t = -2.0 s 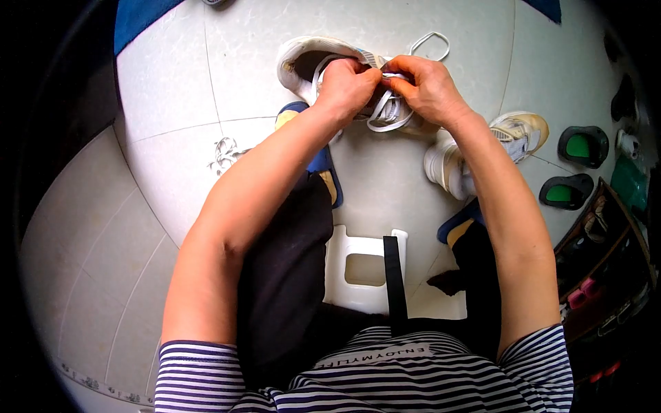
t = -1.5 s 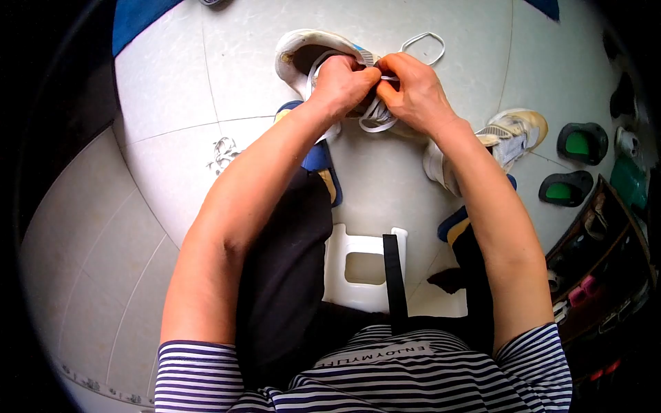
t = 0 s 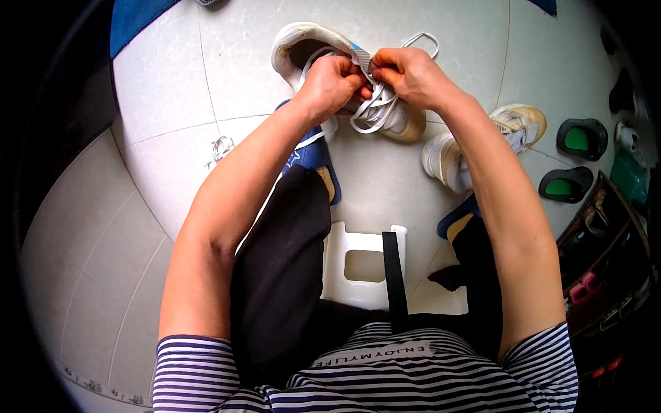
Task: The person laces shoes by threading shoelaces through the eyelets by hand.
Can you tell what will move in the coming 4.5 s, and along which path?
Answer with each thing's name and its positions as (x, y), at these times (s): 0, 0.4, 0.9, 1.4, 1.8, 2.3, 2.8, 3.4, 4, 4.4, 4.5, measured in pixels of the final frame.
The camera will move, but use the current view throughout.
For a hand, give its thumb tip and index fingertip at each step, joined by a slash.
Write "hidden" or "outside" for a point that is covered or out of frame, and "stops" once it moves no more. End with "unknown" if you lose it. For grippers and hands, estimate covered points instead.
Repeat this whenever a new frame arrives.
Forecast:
white and beige sneaker: (351, 78) (352, 78) (349, 78) (350, 78) (346, 77) (350, 76) (347, 77) (342, 87) (340, 88) stops
white shoelace: (376, 105) (375, 108) (370, 109) (371, 110) (371, 112) (376, 111) (373, 116) (363, 118) (374, 109) (354, 117) (347, 125)
left hand: (363, 80)/(371, 81) (362, 80)/(372, 82) (364, 76)/(369, 80) (364, 78)/(370, 80) (354, 81)/(366, 80) (362, 75)/(372, 77) (356, 78)/(363, 75) (352, 89)/(361, 92) (358, 95)/(351, 93) (353, 94)/(350, 90) (350, 95)/(352, 91)
right hand: (381, 72)/(375, 68) (377, 71)/(382, 70) (378, 78)/(375, 72) (370, 76)/(373, 66) (367, 84)/(366, 66) (378, 74)/(382, 68) (369, 78)/(370, 71) (371, 88)/(369, 73) (387, 132)/(399, 120) (364, 112)/(374, 100) (363, 104)/(372, 93)

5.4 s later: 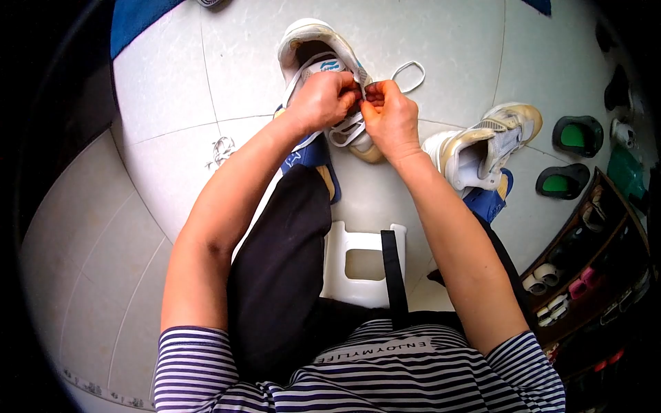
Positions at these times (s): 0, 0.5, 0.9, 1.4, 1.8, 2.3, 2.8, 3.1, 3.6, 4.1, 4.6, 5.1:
white and beige sneaker: (336, 87) (334, 88) (335, 86) (369, 86) (369, 86) (360, 92) (365, 87) (370, 88) (371, 85) (365, 77) (361, 75) (359, 67)
white shoelace: (349, 126) (348, 127) (350, 122) (336, 78) (358, 80) (311, 117) (394, 91) (400, 92) (401, 88) (400, 66) stops
left hand: (355, 95)/(356, 92) (352, 101)/(344, 92) (355, 96)/(349, 90) (241, 114)/(227, 120) (181, 160)/(177, 171) (129, 240)/(128, 244) (344, 117)/(352, 100) (364, 102)/(365, 91) (382, 85)/(386, 89) (334, 79)/(335, 62) (339, 116)/(337, 105) (339, 93)/(333, 87)
right hand: (365, 102)/(373, 92) (367, 100)/(374, 87) (367, 102)/(377, 80) (396, 76)/(405, 56) (425, 113)/(440, 69) (428, 110)/(436, 70) (428, 111)/(436, 71) (432, 107)/(439, 73) (431, 106)/(439, 74) (418, 103)/(434, 73) (416, 112)/(432, 99) (350, 102)/(348, 98)

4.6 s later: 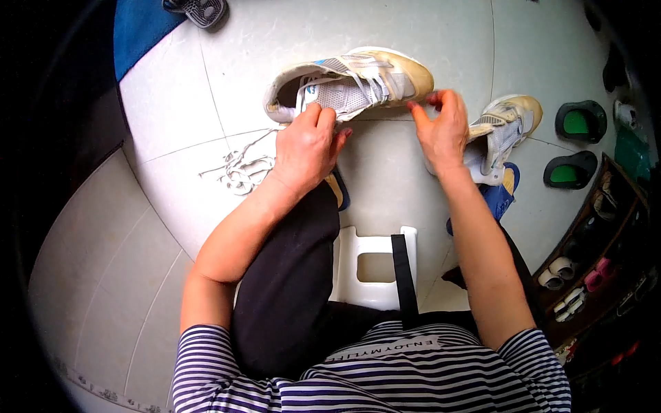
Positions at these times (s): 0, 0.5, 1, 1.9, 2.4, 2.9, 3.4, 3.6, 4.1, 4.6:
white and beige sneaker: (348, 87) (348, 78) (338, 56) (335, 61) (336, 59) (335, 63) (336, 64) (338, 65) (337, 64) (333, 73)
white shoelace: (367, 83) (367, 83) (322, 41) (340, 53) (328, 56) (323, 59) (320, 57) (321, 56) (332, 58) (324, 86)
left hand: (332, 129)/(328, 119) (329, 107)/(323, 102) (304, 81)/(298, 75) (306, 100)/(309, 86) (330, 61)/(333, 46) (335, 67)/(331, 59) (336, 75)/(326, 75) (336, 80)/(333, 78) (329, 66)/(324, 59) (315, 74)/(316, 80)
right hand: (410, 115)/(424, 100) (345, 112)/(344, 108) (332, 88)/(333, 78) (377, 68)/(387, 66) (376, 70)/(384, 69) (372, 68)/(379, 67) (350, 80)/(349, 86) (346, 74)/(348, 84) (354, 93)/(351, 93) (350, 107)/(336, 108)

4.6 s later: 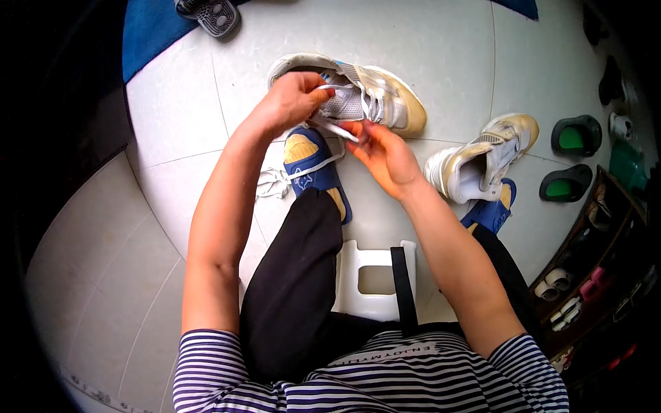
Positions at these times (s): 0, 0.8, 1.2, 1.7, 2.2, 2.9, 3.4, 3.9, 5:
white and beige sneaker: (349, 93) (339, 98) (340, 98) (346, 74) (347, 66) (343, 72) stops
white shoelace: (357, 112) (366, 142) (429, 137) (466, 120) (437, 123) (460, 115) (426, 112) (419, 106) (410, 89)
left hand: (333, 93)/(332, 98) (250, 85)/(247, 76) (335, 124)/(338, 120) (358, 89)/(356, 89) (358, 81)/(356, 81) (409, 162)/(405, 147) (390, 153)/(402, 143) (407, 146)/(413, 159) (394, 156)/(387, 165)
right hand: (365, 127)/(352, 127) (456, 362)/(461, 361) (599, 364)/(576, 363) unknown

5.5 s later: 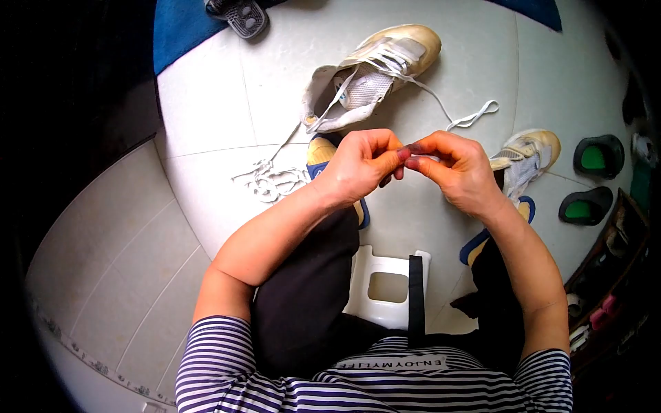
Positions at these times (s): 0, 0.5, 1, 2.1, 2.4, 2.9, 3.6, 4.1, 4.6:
white shoelace: (428, 91) (427, 90) (409, 82) (393, 81) stops
left hand: (407, 148)/(399, 166) (407, 151)/(400, 159) (390, 94)/(379, 85) (378, 91)/(379, 87) (378, 92)/(379, 87) (382, 97)/(385, 94) (381, 95)/(383, 90) (380, 96)/(377, 88) (381, 99)/(384, 90)
right hand: (414, 164)/(415, 155) (416, 157)/(417, 149) (419, 107)/(425, 108) (393, 95)/(401, 98) (391, 96)/(396, 100) (389, 90)/(389, 102) stops

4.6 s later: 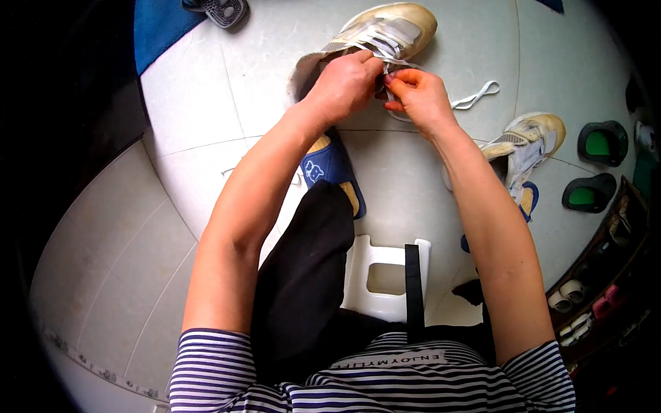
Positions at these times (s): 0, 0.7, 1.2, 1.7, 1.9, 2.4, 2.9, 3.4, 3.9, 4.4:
white and beige sneaker: (364, 55) (361, 54) (353, 61) (355, 64) (353, 64) (352, 65) (347, 67) (347, 69) (349, 75) (347, 90)
white shoelace: (385, 59) (385, 58) (371, 71) (294, 103) (284, 127) (349, 65) (349, 65) (349, 65) (349, 65) (338, 88)
left hand: (373, 80)/(376, 71) (371, 74)/(374, 68) (324, 71)/(322, 64) (141, 224)/(143, 231) (140, 262)/(141, 268) (205, 173)/(206, 163) (326, 76)/(312, 78) (321, 87)/(324, 78) (308, 93)/(308, 90) (307, 101)/(306, 97)
right hand: (383, 76)/(382, 82) (382, 72)/(384, 77) (403, 42)/(384, 21) (403, 40)/(384, 19) (403, 41)/(384, 19) (402, 43)/(391, 20) (407, 58)/(406, 37) (399, 58)/(397, 35) (371, 91)/(372, 71) (339, 134)/(338, 121)

